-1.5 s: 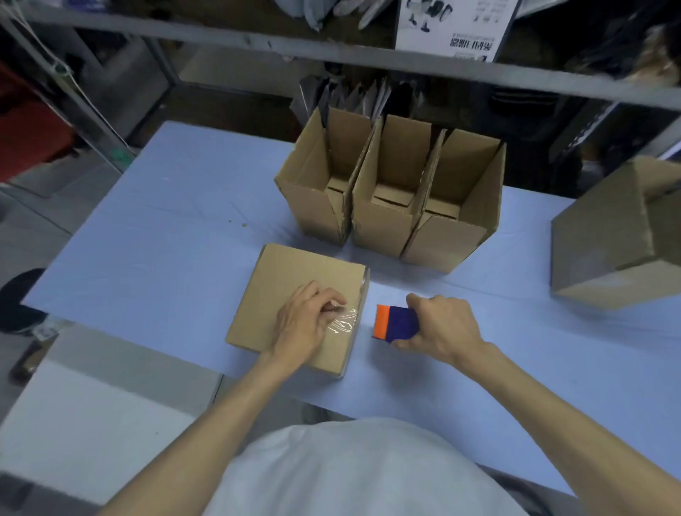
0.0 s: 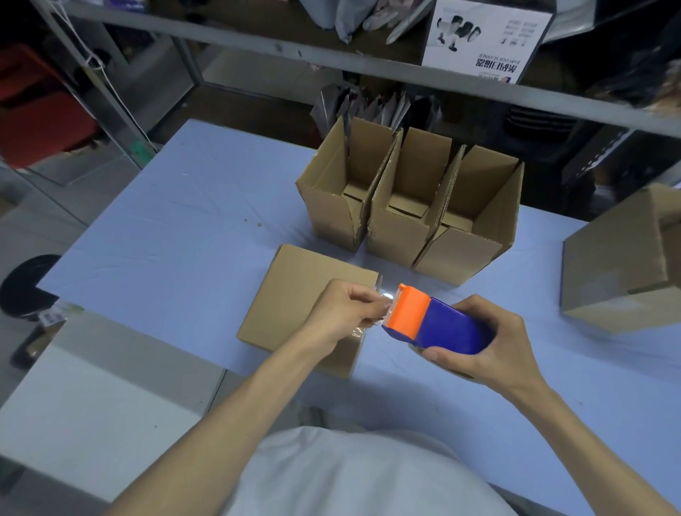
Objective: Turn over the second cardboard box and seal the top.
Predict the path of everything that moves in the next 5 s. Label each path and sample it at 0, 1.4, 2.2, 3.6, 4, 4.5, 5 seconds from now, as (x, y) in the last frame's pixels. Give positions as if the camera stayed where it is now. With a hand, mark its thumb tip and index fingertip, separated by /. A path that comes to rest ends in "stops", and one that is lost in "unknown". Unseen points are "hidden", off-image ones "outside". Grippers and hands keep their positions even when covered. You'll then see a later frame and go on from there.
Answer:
small brown cardboard box: (306, 309) (311, 307) (312, 309) (354, 282) (358, 301) (359, 302) (351, 311)
orange and blue tape dispenser: (441, 323) (433, 319) (420, 322) (456, 327) stops
left hand: (387, 303)/(390, 303) (353, 297)/(345, 297) (353, 299)/(328, 284) (368, 229)/(360, 220) (363, 291)/(316, 270) (343, 290)/(317, 279) (348, 286)/(303, 241)
right hand: (426, 353)/(444, 309) (422, 339)/(443, 310) (402, 338)/(421, 309) (412, 310)/(413, 298) (354, 314)/(415, 258) (369, 291)/(417, 257) (379, 279)/(418, 250)

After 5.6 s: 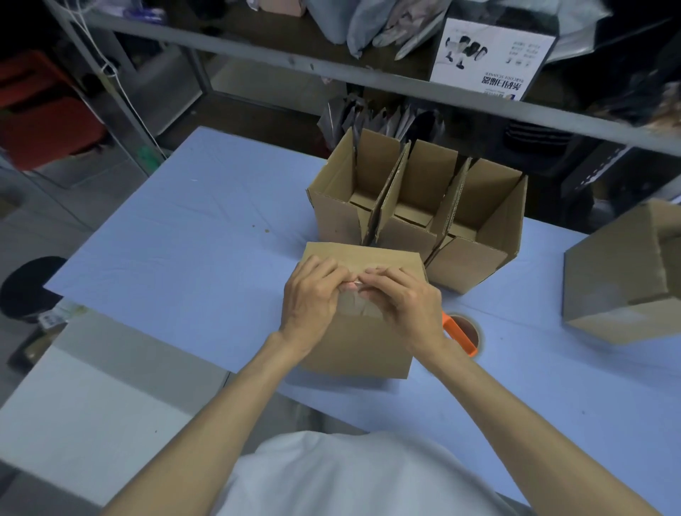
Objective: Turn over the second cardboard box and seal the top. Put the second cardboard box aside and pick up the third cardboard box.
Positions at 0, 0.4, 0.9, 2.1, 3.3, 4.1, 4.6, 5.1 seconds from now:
small brown cardboard box: (360, 311) (360, 308) (359, 312) (548, 312) (532, 253) (543, 249) (553, 243) (553, 243)
small brown cardboard box: (480, 226) (480, 226) (480, 226) (480, 226) (480, 226) (482, 227) (491, 230) (587, 243)
left hand: (351, 272)/(346, 278) (345, 301)/(354, 262) (345, 271)/(340, 289) (550, 276)/(558, 259) (551, 232)/(554, 197) (492, 243)/(499, 231) (491, 217)/(504, 213) (612, 133)/(585, 160)
right hand: (363, 285)/(363, 272) (349, 296)/(364, 265) (368, 286)/(371, 286) (651, 340)/(674, 301) (605, 250)/(619, 211) (605, 235)/(605, 205) (512, 249)/(520, 219) (676, 161)/(677, 171)

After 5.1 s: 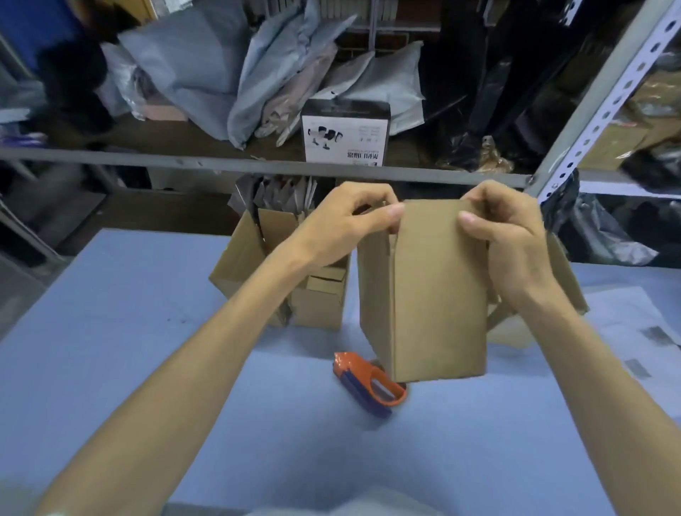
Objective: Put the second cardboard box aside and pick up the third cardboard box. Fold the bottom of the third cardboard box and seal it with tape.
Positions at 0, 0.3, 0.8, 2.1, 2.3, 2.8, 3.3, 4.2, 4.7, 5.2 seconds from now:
small brown cardboard box: (426, 289) (414, 333) (291, 404) (253, 422) (253, 416) (242, 403) (228, 399) stops
orange and blue tape dispenser: (369, 384) (369, 384) (369, 384) (369, 384) (369, 384) (371, 378) (365, 361) (349, 395) (337, 391) (360, 388)
left hand: (404, 207)/(398, 227) (407, 248)/(391, 263) (304, 310)/(299, 321) (303, 370)/(309, 368) (307, 371)/(312, 369) (305, 418)/(280, 355) (294, 366)/(289, 327) (306, 385)/(305, 392) (287, 388)/(285, 394) (275, 380)/(273, 386)
right hand: (457, 218)/(464, 223) (451, 257)/(455, 260) (346, 363)/(343, 314) (303, 377)/(307, 382) (308, 389)/(311, 399) (354, 404)/(373, 378) (371, 376)/(377, 352) (342, 437)/(351, 387) (325, 428)/(336, 390) (351, 425)/(365, 387)

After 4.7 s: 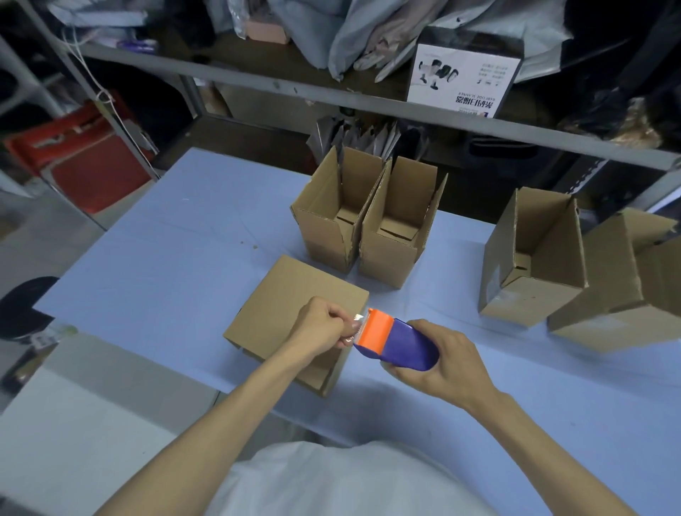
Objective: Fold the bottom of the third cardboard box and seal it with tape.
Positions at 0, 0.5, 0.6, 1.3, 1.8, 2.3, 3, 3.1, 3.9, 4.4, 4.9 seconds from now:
orange and blue tape dispenser: (398, 342) (419, 345) (419, 345) (412, 347) (406, 350) (381, 345) (422, 341) (419, 342) (405, 335) (385, 340) (394, 345)
left hand: (352, 325)/(352, 330) (340, 316)/(339, 321) (340, 317)/(339, 322) (334, 318)/(338, 322) (349, 318)/(330, 315) (348, 319)/(318, 308) (358, 325)/(359, 324) (355, 325)/(367, 326) (357, 295)/(375, 315) (338, 326)/(345, 325) (333, 323)/(331, 327)
right hand: (388, 370)/(403, 339) (412, 375)/(431, 344) (412, 372)/(431, 342) (405, 367)/(425, 345) (399, 369)/(418, 342) (385, 353)/(391, 339) (416, 353)/(440, 340) (411, 353)/(436, 340) (383, 366)/(404, 316) (371, 370)/(389, 320) (382, 371)/(394, 327)

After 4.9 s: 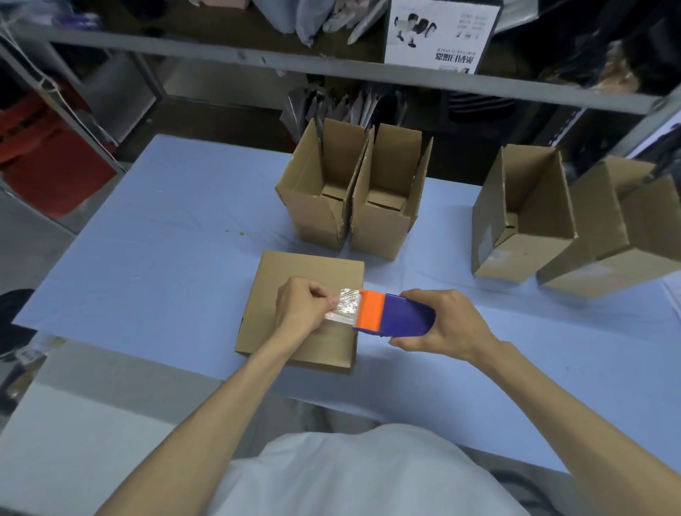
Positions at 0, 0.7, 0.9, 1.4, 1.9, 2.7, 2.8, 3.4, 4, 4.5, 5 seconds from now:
small brown cardboard box: (302, 310) (303, 311) (303, 310) (303, 310) (304, 309) (306, 311) (305, 309) (302, 310) (304, 308) (348, 285) (343, 302)
orange and blue tape dispenser: (397, 315) (421, 317) (419, 315) (419, 309) (426, 304) (399, 312) (393, 310) (431, 287) (434, 296) stops
left hand: (334, 301)/(333, 305) (344, 314)/(330, 296) (343, 313)/(330, 300) (338, 308)/(328, 275) (345, 308)/(326, 273) (339, 320)/(354, 315) (340, 320)/(355, 315) (356, 319)/(371, 318) (367, 283)/(355, 257) (328, 255)/(291, 238) (336, 265)/(292, 261)
right hand: (389, 342)/(396, 297) (412, 343)/(419, 305) (410, 340)/(418, 303) (412, 339)/(420, 303) (416, 337)/(423, 298) (392, 341)/(403, 313) (386, 336)/(398, 308) (415, 309)/(419, 280) (384, 329)/(395, 322) (366, 253)/(392, 231) (344, 257)/(382, 238)

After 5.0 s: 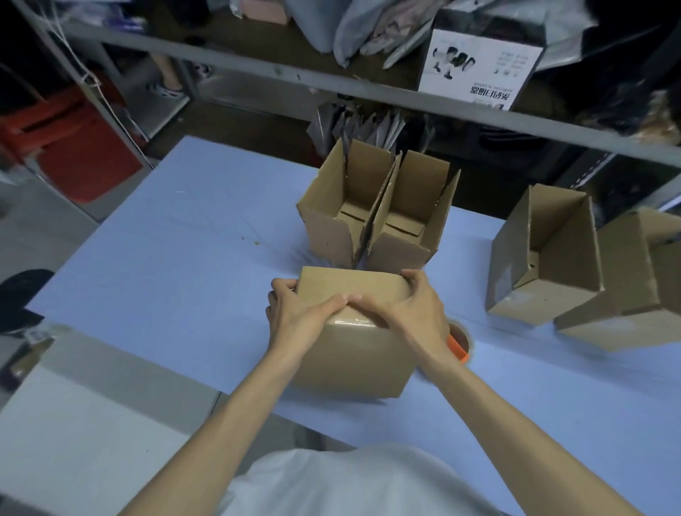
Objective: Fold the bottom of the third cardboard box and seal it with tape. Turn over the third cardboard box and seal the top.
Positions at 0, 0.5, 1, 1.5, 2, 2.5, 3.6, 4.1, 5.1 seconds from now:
small brown cardboard box: (353, 332) (349, 325) (352, 324) (352, 327) (345, 337) (363, 315) (335, 304) (330, 323) (331, 348)
left hand: (350, 294)/(305, 284) (348, 275)/(334, 260) (348, 331)/(349, 288) (354, 313)/(346, 292) (315, 278)/(312, 269) (357, 310)/(296, 270) (341, 336)/(335, 320) (323, 371)/(324, 366) (375, 315)/(373, 284)
right hand: (359, 288)/(399, 270) (352, 305)/(356, 290) (370, 337)/(362, 284) (367, 306)/(365, 287) (383, 325)/(388, 300) (352, 350)/(363, 353) (382, 323)/(385, 316) (375, 330)/(380, 310) (383, 333)/(380, 331)

